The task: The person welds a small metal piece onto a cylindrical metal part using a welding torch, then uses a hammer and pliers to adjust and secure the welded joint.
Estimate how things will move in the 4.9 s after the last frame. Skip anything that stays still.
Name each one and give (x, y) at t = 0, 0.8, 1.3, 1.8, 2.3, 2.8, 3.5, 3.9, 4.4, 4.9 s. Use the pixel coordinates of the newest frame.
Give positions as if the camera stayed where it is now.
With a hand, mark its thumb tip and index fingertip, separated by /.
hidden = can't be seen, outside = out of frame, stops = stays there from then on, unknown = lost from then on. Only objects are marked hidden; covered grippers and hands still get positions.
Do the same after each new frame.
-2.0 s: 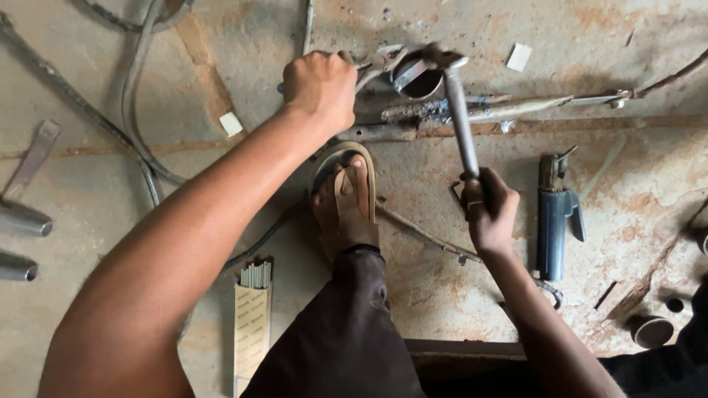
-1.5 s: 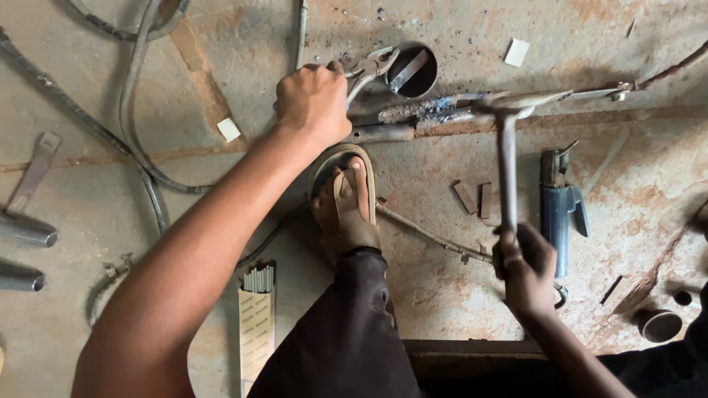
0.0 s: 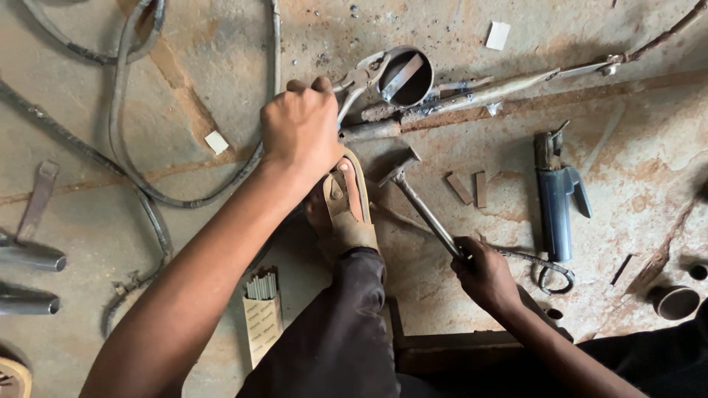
metal hammer: (424, 210) (437, 194) (438, 95) (440, 91) (443, 93) (449, 89) (452, 123) (429, 112) (422, 114) (428, 104)
blue-handled pliers: (358, 81) (346, 63) (343, 63) (342, 60) (343, 59) (342, 55) (342, 48) (343, 51) (341, 56) (338, 46)
cylindrical metal cup: (405, 76) (390, 60) (388, 63) (385, 59) (385, 59) (384, 55) (389, 42) (391, 46) (388, 50) (387, 40)
small flat metal strip with weld mark: (402, 77) (387, 62) (382, 64) (376, 61) (378, 62) (378, 59) (385, 47) (384, 52) (380, 57) (381, 44)
left hand: (310, 131)/(317, 77) (300, 88)/(301, 71) (302, 81)/(303, 64) (300, 80)/(298, 58) (299, 80)/(298, 59) (298, 79)/(296, 60) (303, 93)/(300, 62) (300, 86)/(299, 57) (298, 81)/(295, 63) (298, 80)/(297, 44)
right hand: (455, 261)/(457, 240) (471, 241)/(464, 232) (469, 154)/(462, 153) (473, 148)/(467, 149) (474, 146)/(468, 147) (476, 154)/(468, 148) (473, 189)/(464, 182) (454, 171)/(446, 171) (446, 165)/(443, 170) (456, 155)/(451, 151)

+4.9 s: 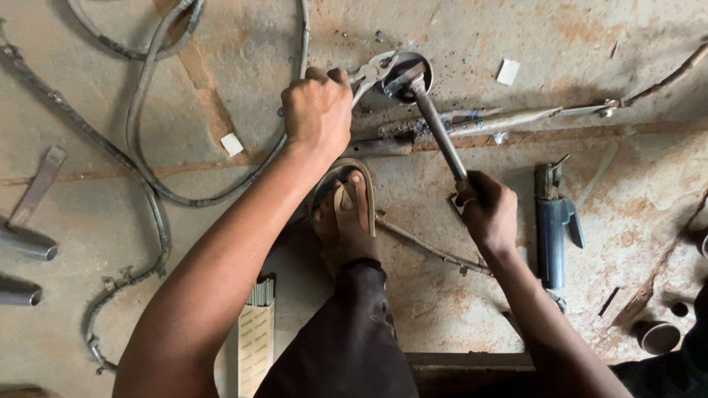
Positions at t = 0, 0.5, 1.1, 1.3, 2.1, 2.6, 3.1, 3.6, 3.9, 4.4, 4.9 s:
metal hammer: (440, 135) (438, 140) (440, 140) (441, 142) (442, 141) (445, 143) (443, 143) (433, 146) (433, 147) (435, 149) (446, 152)
blue-handled pliers: (365, 77) (364, 78) (363, 78) (363, 79) (360, 82) (362, 79) (358, 87) (344, 98) (351, 91) (353, 96) (355, 103)
cylindrical metal cup: (407, 77) (409, 78) (412, 79) (413, 80) (407, 84) (407, 82) (396, 102) stops
small flat metal strip with weld mark: (404, 78) (406, 78) (408, 78) (409, 78) (405, 81) (406, 81) (406, 83) (388, 94) (389, 96) (390, 97) (397, 98)
left hand: (326, 102)/(329, 72) (325, 114)/(333, 70) (321, 114)/(334, 65) (323, 117)/(335, 66) (318, 119)/(329, 69) (319, 116)/(326, 68) (315, 123)/(333, 90) (302, 119)/(303, 121) (317, 106)/(317, 106) (324, 108)/(324, 108) (314, 120)/(321, 96)
right hand: (463, 182)/(459, 179) (463, 188)/(463, 172) (464, 188)/(464, 171) (465, 188)/(466, 171) (465, 188)/(459, 179) (462, 187)/(453, 185) (462, 189)/(454, 184) (456, 190)/(448, 188) (458, 191)/(449, 189) (460, 193)/(452, 192) (470, 195)/(462, 189)

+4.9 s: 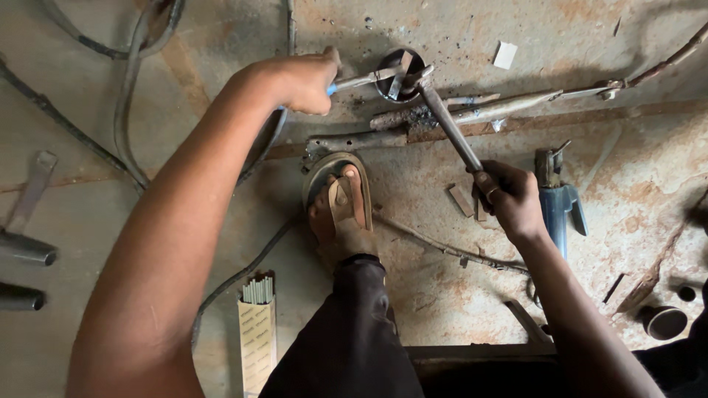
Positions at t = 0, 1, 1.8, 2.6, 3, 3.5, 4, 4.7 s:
metal hammer: (452, 130) (483, 127) (482, 235) (516, 246) (523, 248) (508, 246) (509, 246) (498, 249)
blue-handled pliers: (356, 82) (353, 98) (347, 126) (410, 204) (365, 175) (342, 105) (357, 124) (374, 131)
cylindrical metal cup: (400, 76) (400, 76) (400, 76) (400, 76) (400, 76) (395, 93) (411, 107) (417, 120)
small flat metal strip with weld mark: (400, 75) (395, 83) (391, 108) (443, 184) stops
left hand: (314, 101)/(320, 75) (318, 121)/(329, 112) (313, 160)/(331, 144) (387, 233)/(382, 234) (336, 212)/(351, 197) (307, 134)/(304, 133) (317, 156)/(316, 144) (353, 171)/(343, 163)
right hand: (478, 174)/(469, 169) (496, 184)/(489, 180) (515, 291)/(516, 275) (536, 309)/(533, 295) (539, 310)/(536, 297) (526, 307)/(522, 295) (527, 304)/(524, 291) (518, 306)/(516, 293)

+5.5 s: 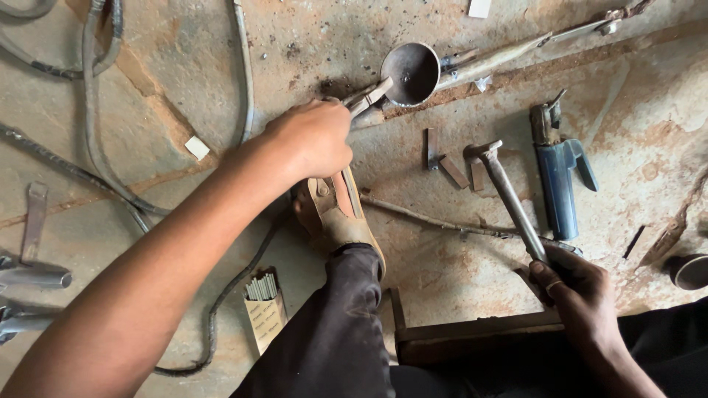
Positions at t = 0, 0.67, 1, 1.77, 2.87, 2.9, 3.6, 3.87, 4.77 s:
metal hammer: (512, 205) (487, 212) (494, 207) (497, 187) (501, 191) (501, 191) (493, 219) (497, 214) (491, 212)
blue-handled pliers: (361, 103) (354, 176) (364, 175) (398, 161) (402, 162) (402, 162) (400, 162) (401, 160) (410, 155)
left hand: (328, 149)/(325, 144) (290, 216)/(294, 210) (326, 212)/(323, 215) (373, 203)/(374, 197) (376, 197)/(374, 196) (376, 196)/(375, 193) (372, 201)/(375, 192) (373, 201)/(376, 191) (384, 195)/(387, 155)
right hand: (536, 266)/(533, 250) (522, 269)/(520, 255) (526, 265)/(518, 259) (523, 244)/(525, 225) (532, 254)/(536, 224) (534, 254)/(537, 226) (526, 270)/(535, 249) (532, 267)/(537, 248) (528, 266)/(532, 246)

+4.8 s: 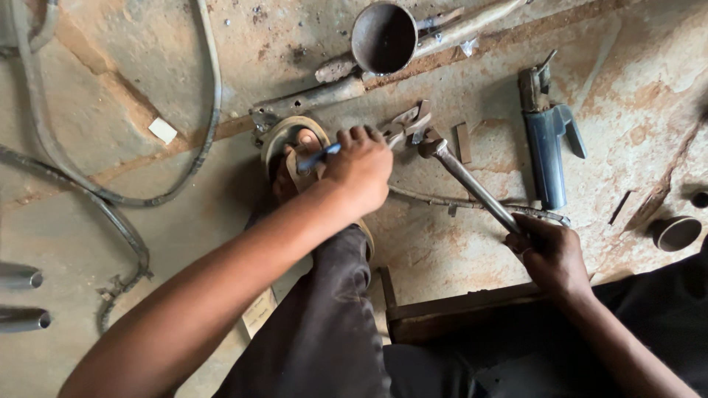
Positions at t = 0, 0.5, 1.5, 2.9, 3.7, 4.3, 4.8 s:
metal hammer: (473, 188) (472, 188) (491, 185) (498, 187) (498, 185) (495, 183) (508, 185)
blue-handled pliers: (389, 134) (398, 136) (403, 151) (408, 150) (404, 155) (404, 168) (409, 176)
small flat metal strip with weld mark: (419, 123) (430, 121) (433, 136) (432, 135) (430, 139) (431, 152) (431, 152)
left hand: (366, 176)/(366, 135) (371, 174)/(376, 154) (368, 182)/(373, 178) (378, 185)/(380, 181) (386, 183)/(381, 142) (386, 210)/(381, 174) (390, 217)/(386, 184)
right hand: (512, 238)/(514, 219) (512, 241)/(516, 224) (525, 242)/(530, 222) (530, 241)/(530, 221) (531, 238)/(528, 218) (531, 239)/(528, 220) (545, 245)/(541, 221)

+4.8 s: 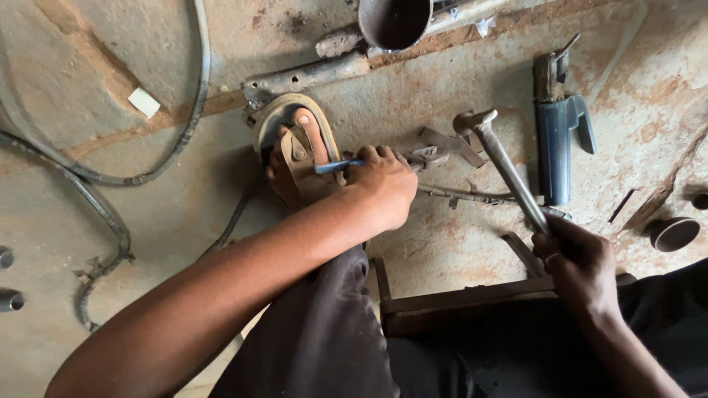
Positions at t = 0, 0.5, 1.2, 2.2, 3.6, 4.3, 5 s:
metal hammer: (510, 177) (500, 185) (495, 182) (508, 171) (474, 179) (467, 195) (467, 195)
blue-handled pliers: (409, 161) (407, 161) (413, 159) (346, 64) (342, 35) (333, 45) (324, 46)
small flat metal strip with weld mark: (440, 139) (440, 139) (438, 139) (414, 22) (409, 21) (395, 40) (387, 37)
blue welding electrode holder: (553, 129) (553, 129) (553, 129) (553, 129) (553, 129) (553, 145) (600, 145)
left hand: (387, 204)/(384, 168) (385, 203)/(384, 172) (390, 188)/(388, 183) (310, 119)/(327, 70) (282, 64)/(331, 37) (268, 76)/(313, 56) (263, 79)/(314, 48)
right hand: (543, 242)/(540, 216) (541, 252)/(538, 222) (529, 243)/(532, 221) (535, 235)/(538, 217) (489, 233)/(494, 206) (527, 180)/(573, 156) (592, 181)/(600, 155)

